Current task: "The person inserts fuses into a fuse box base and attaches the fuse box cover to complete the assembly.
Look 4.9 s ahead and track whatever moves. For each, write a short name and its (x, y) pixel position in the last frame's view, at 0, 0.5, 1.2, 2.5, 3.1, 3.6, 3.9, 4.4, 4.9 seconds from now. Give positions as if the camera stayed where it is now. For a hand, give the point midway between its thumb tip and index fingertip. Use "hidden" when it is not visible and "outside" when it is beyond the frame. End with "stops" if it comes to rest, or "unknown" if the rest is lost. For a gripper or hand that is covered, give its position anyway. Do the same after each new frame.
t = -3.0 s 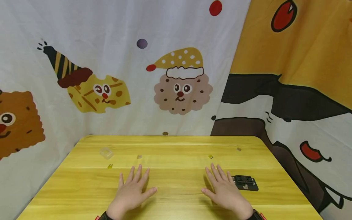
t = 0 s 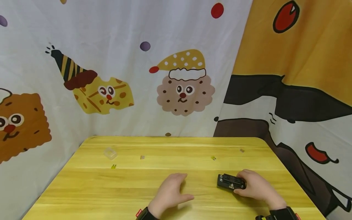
black fuse box base: (232, 182) (213, 179) (194, 177) (178, 177) stops
left hand: (192, 187) (198, 184) (189, 179) (174, 180) stops
right hand: (237, 187) (218, 184) (199, 181) (184, 180) (193, 171) (211, 161) (215, 157) stops

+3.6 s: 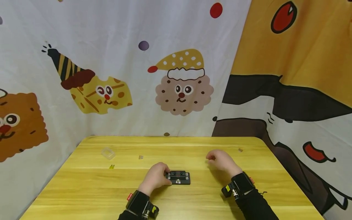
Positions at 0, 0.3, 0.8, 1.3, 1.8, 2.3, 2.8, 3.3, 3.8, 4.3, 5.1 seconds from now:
yellow blade fuse: (212, 158) (212, 158) (212, 158) (212, 158) (212, 158) (212, 158) (213, 159) (207, 159) (196, 160) (185, 164) (175, 170)
right hand: (210, 161) (214, 157) (214, 156) (214, 157) (214, 158) (214, 158) (215, 158) (210, 159) (199, 160) (188, 164) (177, 169)

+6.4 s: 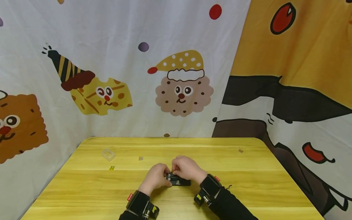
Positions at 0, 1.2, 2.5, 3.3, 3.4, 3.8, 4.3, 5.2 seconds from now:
right hand: (175, 174) (175, 174) (207, 157) (234, 149) (237, 149) (241, 149) (244, 150) (243, 153)

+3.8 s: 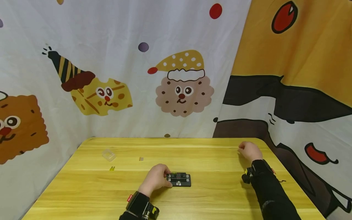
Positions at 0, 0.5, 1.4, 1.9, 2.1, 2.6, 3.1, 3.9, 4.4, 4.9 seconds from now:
gray-brown blade fuse: hidden (241, 151) (240, 152) (240, 153) (241, 153) (237, 153) (227, 150) (211, 152) (201, 156) (189, 165)
right hand: (242, 149) (245, 151) (244, 153) (244, 154) (245, 154) (241, 152) (230, 150) (214, 152) (203, 156) (192, 166)

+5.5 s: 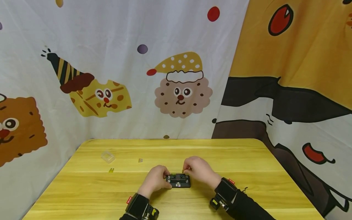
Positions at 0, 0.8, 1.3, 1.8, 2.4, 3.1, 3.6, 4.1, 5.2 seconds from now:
right hand: (186, 172) (184, 175) (183, 175) (184, 176) (184, 176) (183, 176) (184, 176) (185, 180) (187, 183)

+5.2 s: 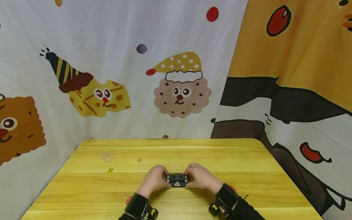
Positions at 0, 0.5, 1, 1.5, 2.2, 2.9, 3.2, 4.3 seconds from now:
left hand: (171, 183) (171, 183) (164, 170) (148, 161) (138, 161) stops

